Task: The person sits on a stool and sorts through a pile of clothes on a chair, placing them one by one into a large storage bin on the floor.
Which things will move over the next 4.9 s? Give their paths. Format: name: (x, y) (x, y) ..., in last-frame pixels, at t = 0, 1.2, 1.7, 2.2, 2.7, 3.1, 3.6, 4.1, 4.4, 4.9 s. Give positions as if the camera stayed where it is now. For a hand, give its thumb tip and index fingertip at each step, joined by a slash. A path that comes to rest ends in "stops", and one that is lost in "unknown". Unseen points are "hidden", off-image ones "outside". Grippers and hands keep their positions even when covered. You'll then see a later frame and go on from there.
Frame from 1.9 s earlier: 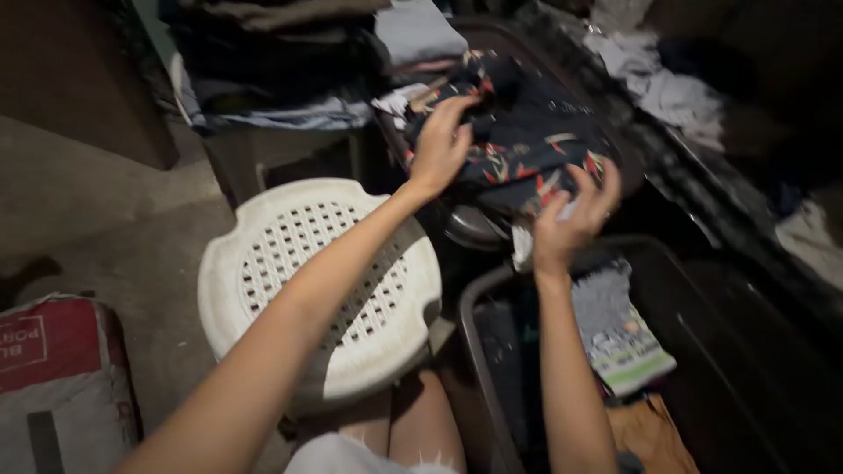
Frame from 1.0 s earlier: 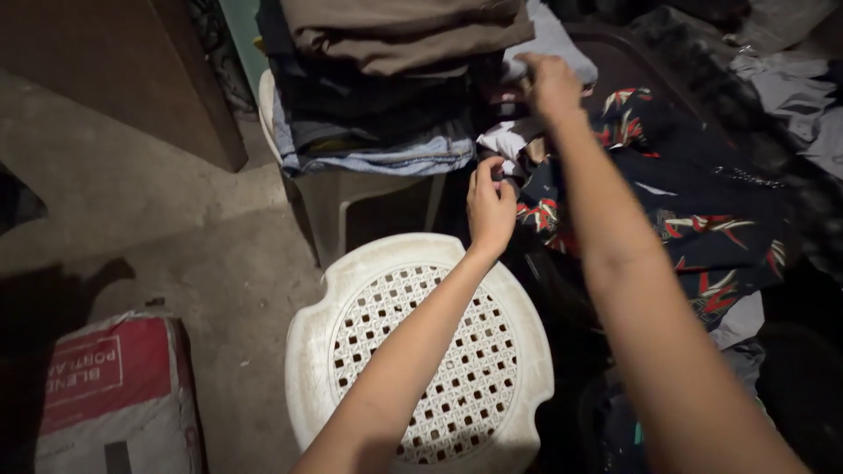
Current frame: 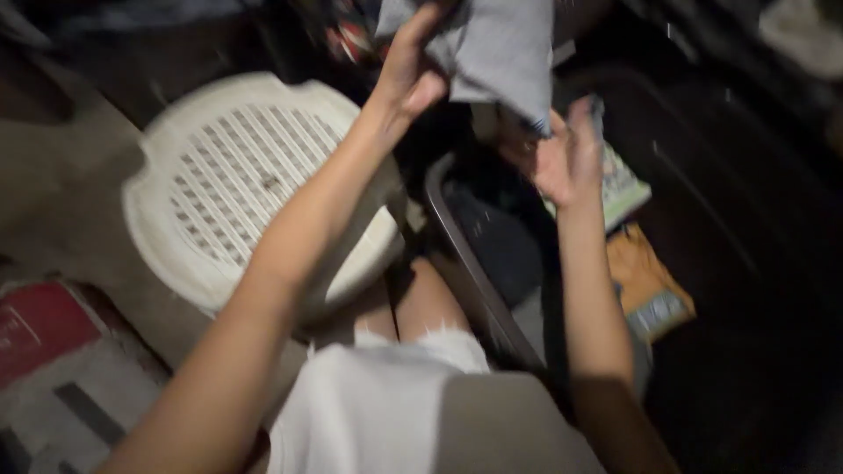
light gray folded garment: (490, 50) (650, 163) (650, 158) (641, 168) (617, 169) stops
pink folded shirt: hidden hidden hidden hidden outside outside outside outside outside (517, 52)
left hand: (447, 13)/(467, 6) (591, 152)/(628, 115) (583, 176)/(656, 142) (576, 185)/(643, 155) (618, 32)/outside outside outside outside outside (472, 42)/(482, 8)
right hand: (562, 108)/(539, 93) (663, 192)/(724, 181) (612, 188)/(689, 161) (612, 197)/(682, 179) (639, 92)/(679, 63) outside outside outside outside (603, 110)/(658, 86)

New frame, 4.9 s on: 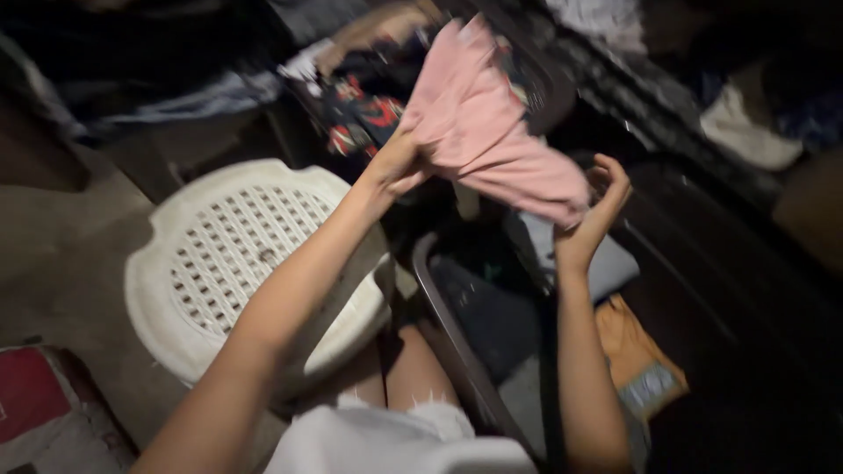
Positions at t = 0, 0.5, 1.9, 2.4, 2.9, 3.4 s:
pink folded shirt: (485, 132) (628, 214) (619, 231) (597, 239) stops
dark gray folded shirt: (320, 18) (320, 18) (320, 18) (320, 18) (320, 18) outside
left hand: (439, 128)/(446, 100) (595, 199)/(607, 172) (587, 264)/(631, 238) (518, 153)/(546, 130) (301, 88)/(291, 70) (294, 87)/(282, 64)
right hand: (554, 182)/(599, 161) (698, 281)/(697, 242) (598, 270)/(648, 247) (573, 191)/(595, 166) (309, 60)/(289, 39) (320, 29)/outside

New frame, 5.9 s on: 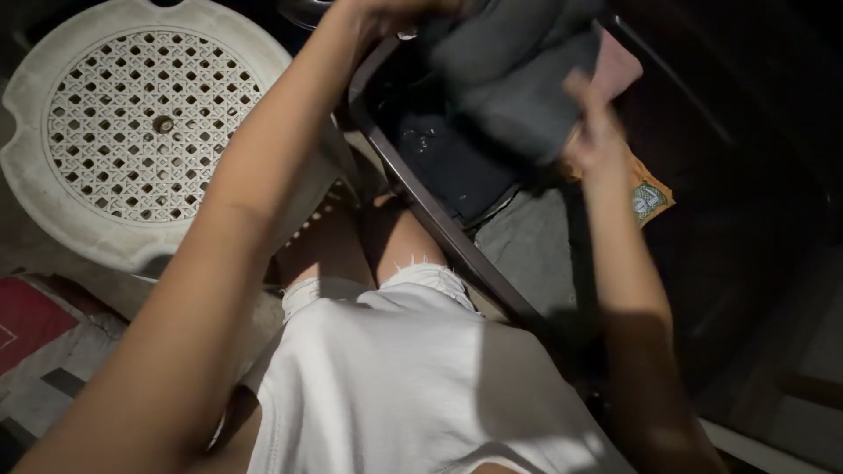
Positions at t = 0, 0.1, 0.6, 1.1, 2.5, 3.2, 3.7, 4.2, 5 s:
dark gray folded shirt: (516, 76) (476, 118) (484, 139) (476, 146) (467, 152) stops
slate navy folded shirt: hidden hidden hidden hidden outside outside outside outside (416, 79)
left hand: (440, 2)/outside (451, 61)/(452, 42) (428, 93)/(441, 55) (468, 135)/(473, 94) outside outside outside outside (370, 40)/(411, 43)
right hand: (564, 82)/(551, 68) (526, 133)/(516, 125) (519, 156)/(522, 143) (537, 152)/(547, 150) (348, 20)/outside outside outside outside (485, 76)/(479, 55)

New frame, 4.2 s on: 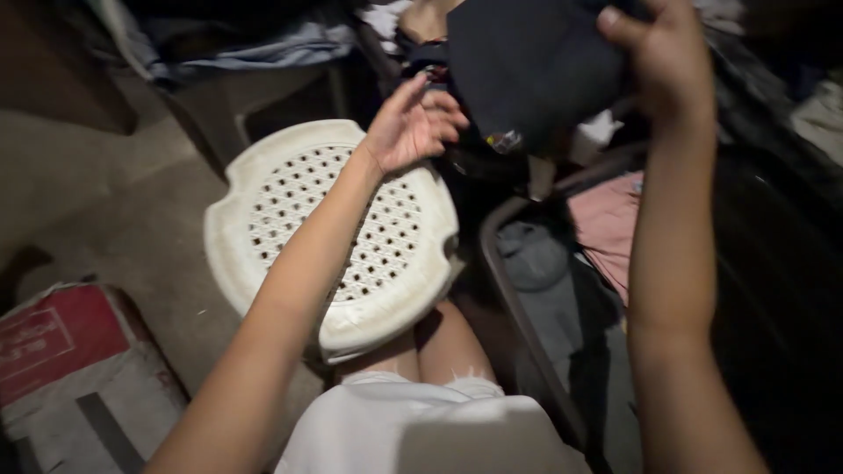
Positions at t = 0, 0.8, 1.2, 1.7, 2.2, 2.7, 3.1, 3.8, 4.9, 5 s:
slate navy folded shirt: (533, 66) (563, 230) (615, 258) (586, 277) (571, 271) (580, 241) stops
left hand: (416, 73)/(448, 99) (537, 189)/(567, 201) (607, 212)/(599, 198) (563, 244)/(615, 207) (542, 286)/(599, 267) (556, 294)/(603, 262) (510, 135)/(534, 105) outside outside outside
right hand: (603, 9)/outside (638, 259)/(629, 234) (675, 287)/(694, 263) (618, 307)/(676, 289) (560, 345)/(598, 291) (573, 323)/(590, 284) (558, 162)/(561, 142) (402, 61)/(404, 37) outside outside

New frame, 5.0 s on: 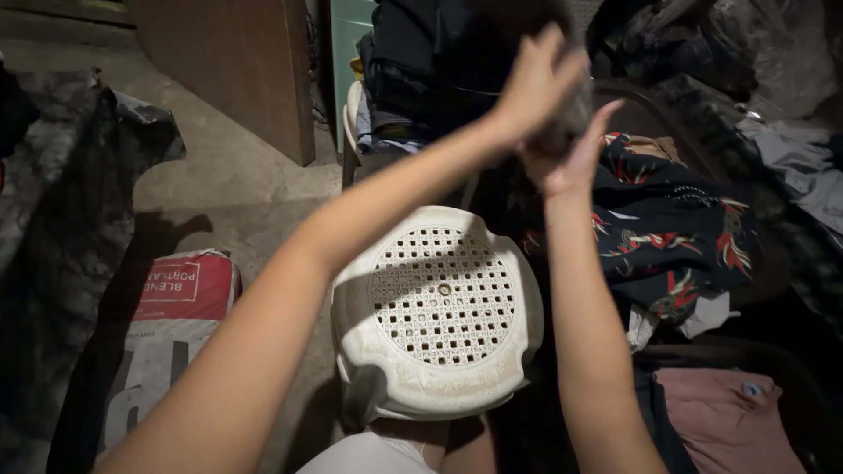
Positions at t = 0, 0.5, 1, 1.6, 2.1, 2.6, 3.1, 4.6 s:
brown folded shorts: (560, 86) (690, 312) outside outside outside outside stops
dark navy folded pants: (441, 46) hidden hidden hidden hidden hidden hidden (479, 50)
left hand: (580, 63)/(563, 46) (621, 332)/(628, 326) outside outside outside outside outside (475, 179)/(478, 164)

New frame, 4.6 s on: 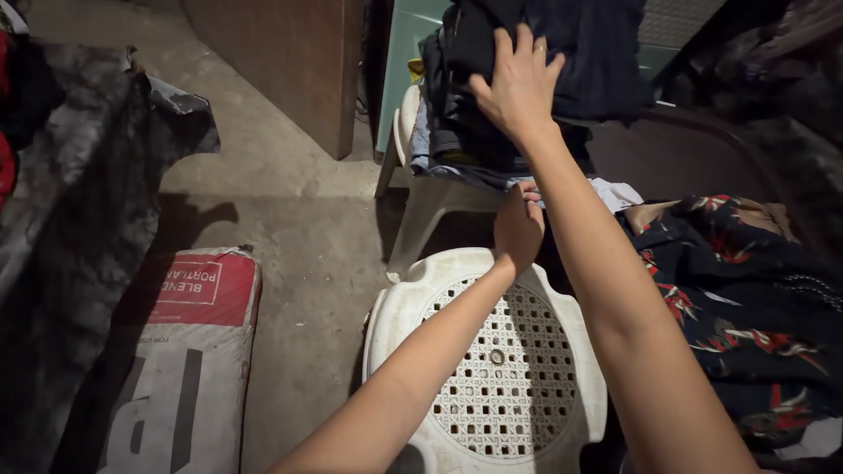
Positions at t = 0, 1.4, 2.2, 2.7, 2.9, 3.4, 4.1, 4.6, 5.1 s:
dark navy folded pants: (553, 55) (539, 181) (754, 463) outside outside outside outside outside outside
left hand: (532, 200)/(534, 183) (521, 200)/(545, 189) (786, 424)/(806, 426) outside outside outside outside outside (757, 422)/(803, 401)
right hand: (472, 82)/(498, 29) (585, 309)/(574, 277) outside outside outside outside outside outside outside

